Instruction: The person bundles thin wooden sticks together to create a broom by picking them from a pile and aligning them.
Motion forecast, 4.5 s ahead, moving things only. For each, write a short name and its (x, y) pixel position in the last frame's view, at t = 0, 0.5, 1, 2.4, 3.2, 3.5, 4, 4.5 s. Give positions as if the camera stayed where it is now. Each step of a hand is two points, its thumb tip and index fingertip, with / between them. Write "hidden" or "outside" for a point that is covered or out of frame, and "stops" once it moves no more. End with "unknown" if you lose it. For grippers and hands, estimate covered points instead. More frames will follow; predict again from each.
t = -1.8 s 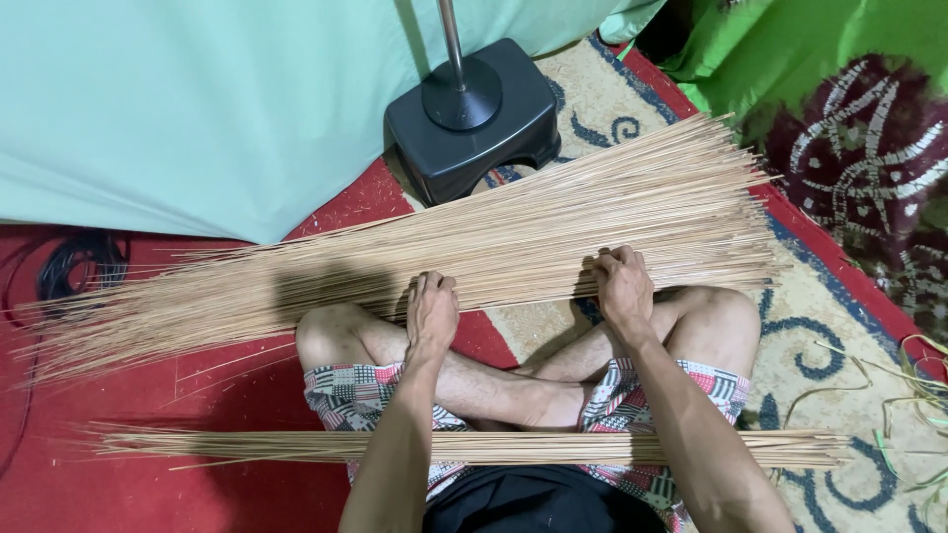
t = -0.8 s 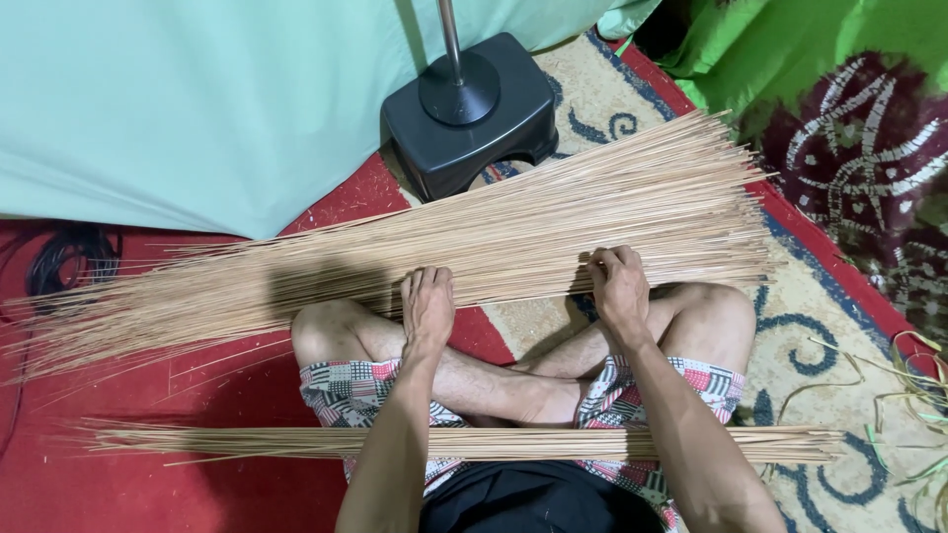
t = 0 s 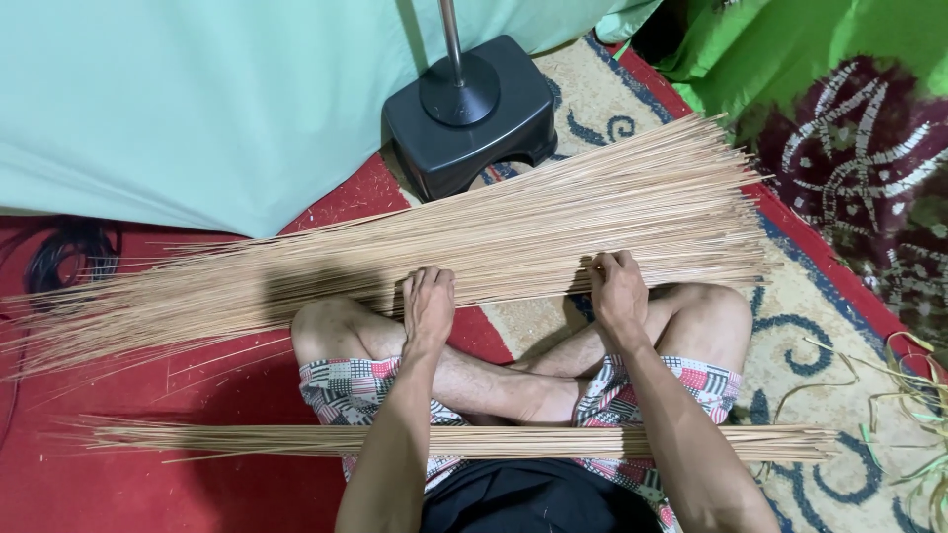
left hand: (454, 280)/(452, 281) (452, 287)/(456, 285) (451, 294)/(455, 292) (455, 304)/(457, 301) (507, 428)/(510, 418) (510, 435)/(512, 427) (511, 428)/(511, 407) (515, 405)/(503, 386)
right hand: (591, 273)/(594, 269) (590, 273)/(593, 271) (590, 273)/(591, 271) (621, 302)/(625, 298) (626, 426)/(627, 417) (623, 436)/(624, 421) (618, 431)/(620, 420) (599, 403)/(607, 399)

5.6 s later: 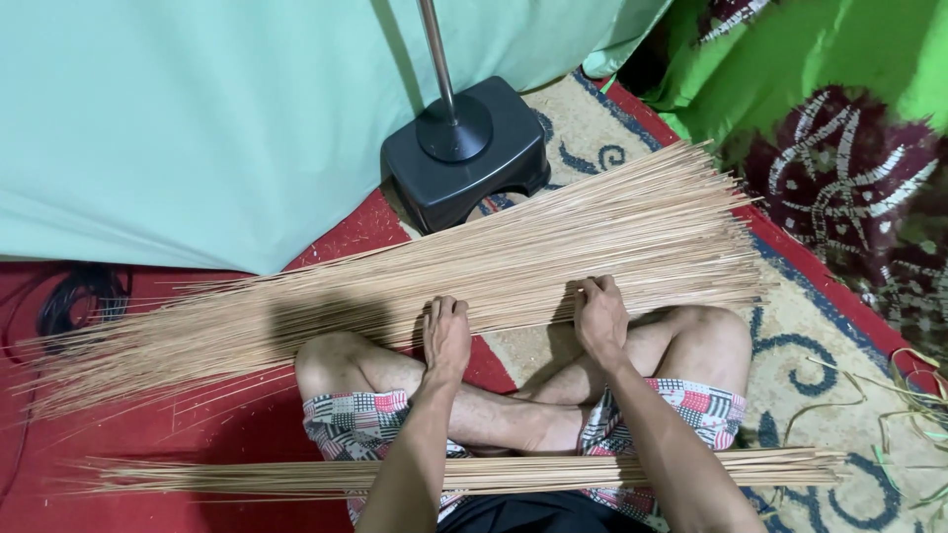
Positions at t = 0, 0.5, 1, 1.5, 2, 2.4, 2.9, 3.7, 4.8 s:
single thin wooden stick: hidden hidden hidden hidden hidden hidden (460, 299) (450, 382) hidden
left hand: (458, 321)/(465, 310) (464, 320)/(466, 311) (464, 317)/(466, 315) (463, 314)/(464, 310) (464, 310)/(466, 305) (465, 306)/(463, 304) (462, 303)/(461, 303) (464, 389)/(464, 377) (485, 456)/(484, 449)
right hand: (579, 295)/(574, 290) (577, 300)/(574, 299) (573, 301)/(572, 300) (570, 302)/(572, 301) (574, 301)/(574, 300) (573, 296)/(576, 294) (573, 289)/(577, 286) (609, 383)/(609, 374) (614, 455)/(612, 445)

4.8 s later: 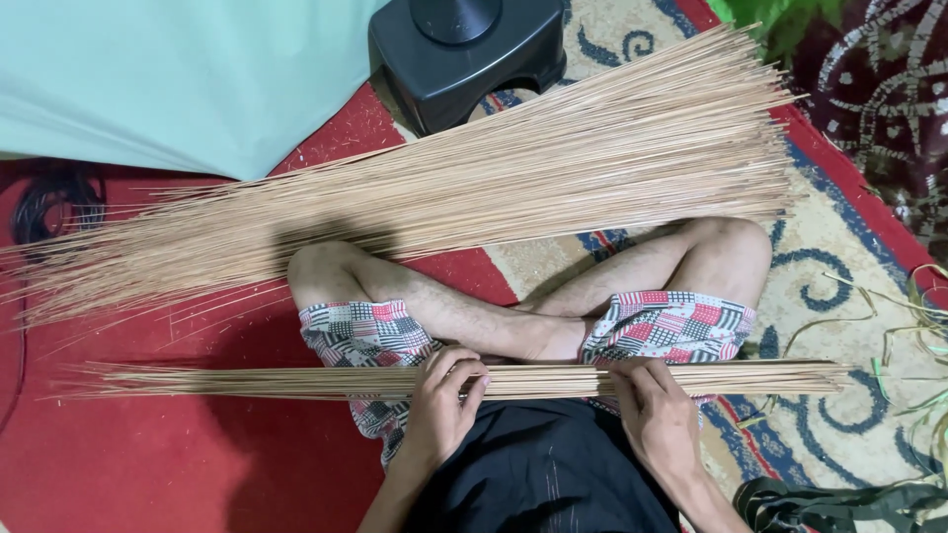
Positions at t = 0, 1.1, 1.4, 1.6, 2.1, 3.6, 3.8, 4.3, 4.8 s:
left hand: (486, 380)/(485, 373) (508, 374)/(493, 349) (481, 331)/(471, 314) (476, 302)/(470, 287) (461, 247)/(462, 240) (463, 248)/(458, 229) (463, 246)/(461, 229) (464, 242)/(464, 240) (467, 239)/(465, 238)
right hand: (618, 381)/(616, 372) (592, 378)/(596, 369) (593, 359)/(598, 350) (592, 321)/(598, 319) (595, 248)/(597, 240) (595, 213)/(594, 213) (594, 213)/(594, 213) (600, 220)/(602, 217) (608, 227)/(615, 211)

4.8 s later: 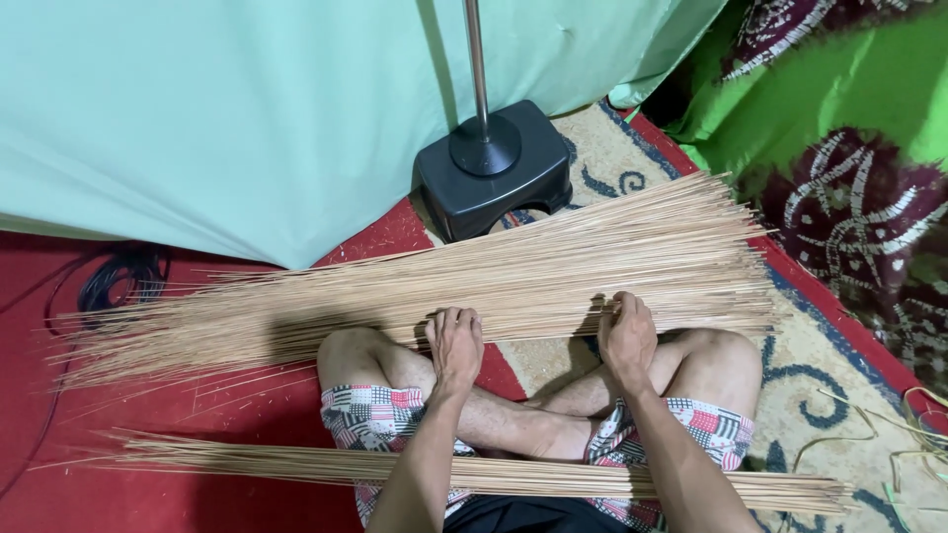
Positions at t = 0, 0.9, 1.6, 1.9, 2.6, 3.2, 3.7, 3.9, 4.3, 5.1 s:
single thin wooden stick: hidden (498, 321) (498, 360) (496, 392) hidden hidden hidden hidden hidden hidden
left hand: (478, 318)/(476, 317) (483, 323)/(479, 318) (478, 366)/(474, 359) (485, 396)/(480, 384) (498, 451)/(496, 443) (502, 455)/(500, 444) (503, 454)/(499, 442) (503, 454)/(499, 443) (504, 447)/(496, 434) (497, 381)/(491, 371)
right hand: (609, 313)/(614, 299) (618, 323)/(622, 318) (623, 369)/(623, 365) (633, 412)/(638, 405) (626, 463)/(624, 454) (618, 461)/(620, 453) (612, 459)/(615, 451) (613, 454)/(617, 448) (610, 444)/(612, 435) (583, 379)/(584, 369)

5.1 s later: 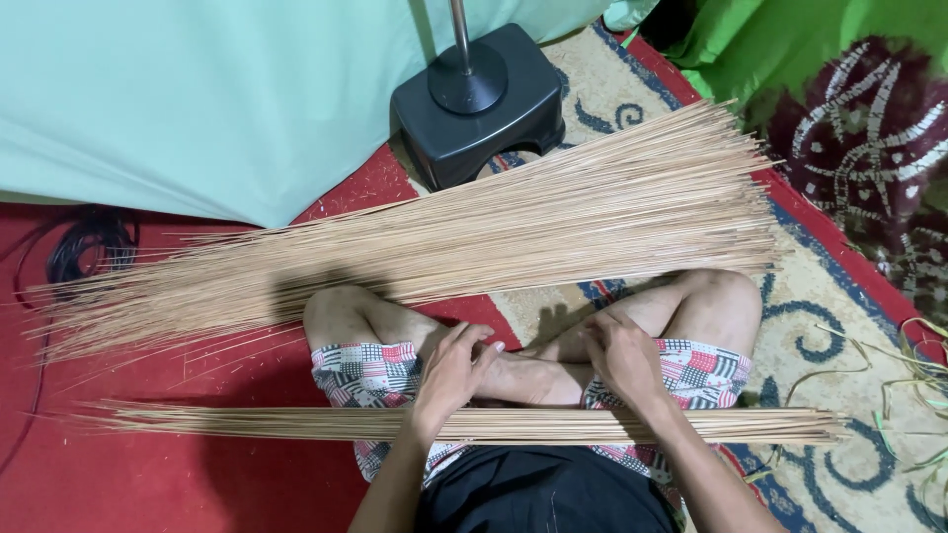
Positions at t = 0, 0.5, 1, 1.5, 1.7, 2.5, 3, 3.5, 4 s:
left hand: (498, 345)/(491, 335) (487, 313)/(479, 300) (479, 292)/(478, 276) (478, 289)/(478, 282) (476, 289)/(477, 281) (478, 285)/(479, 281) (481, 276)/(482, 273) (476, 272)/(475, 271) (475, 266)/(475, 264)
right hand: (585, 340)/(586, 330) (577, 310)/(583, 303) (568, 284)/(570, 269) (566, 277)/(563, 274) (567, 274)/(562, 271) (569, 272)/(568, 272) (573, 268)/(572, 267) (584, 257)/(584, 253) (587, 267)/(589, 258)

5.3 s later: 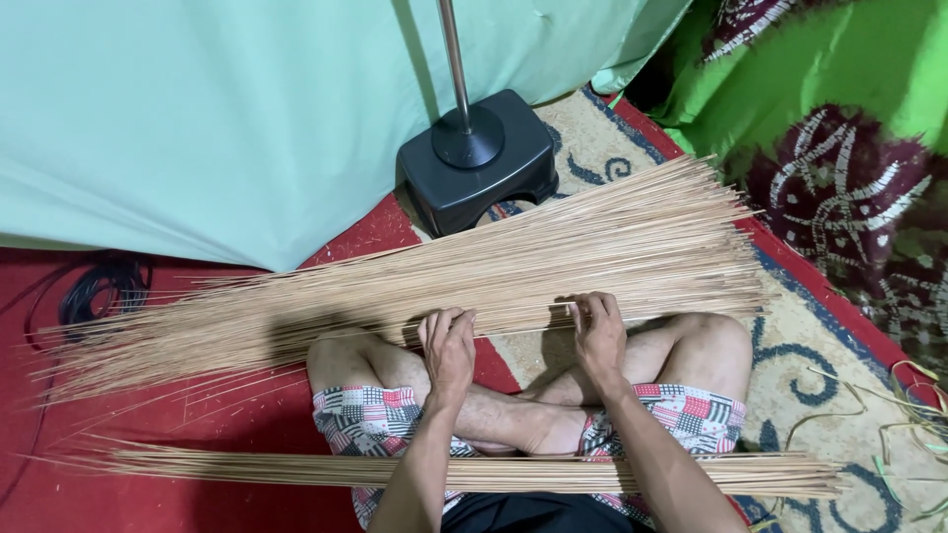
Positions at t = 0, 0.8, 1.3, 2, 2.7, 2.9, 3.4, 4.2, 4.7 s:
single thin wooden stick: (474, 309) (473, 328) (470, 372) (467, 428) hidden hidden hidden hidden hidden
left hand: (472, 317)/(476, 313) (474, 334)/(479, 332) (473, 381)/(475, 369) (481, 435)/(478, 421) (481, 453)/(482, 432) (482, 458)/(483, 438) (484, 456)/(481, 441) (485, 450)/(481, 433) (488, 388)/(488, 373)
right hand: (570, 305)/(573, 301) (585, 325)/(588, 320) (595, 378)/(598, 370) (607, 434)/(609, 426) (617, 455)/(614, 441) (615, 461)/(615, 446) (612, 459)/(608, 446) (604, 438)/(610, 432) (588, 382)/(598, 383)

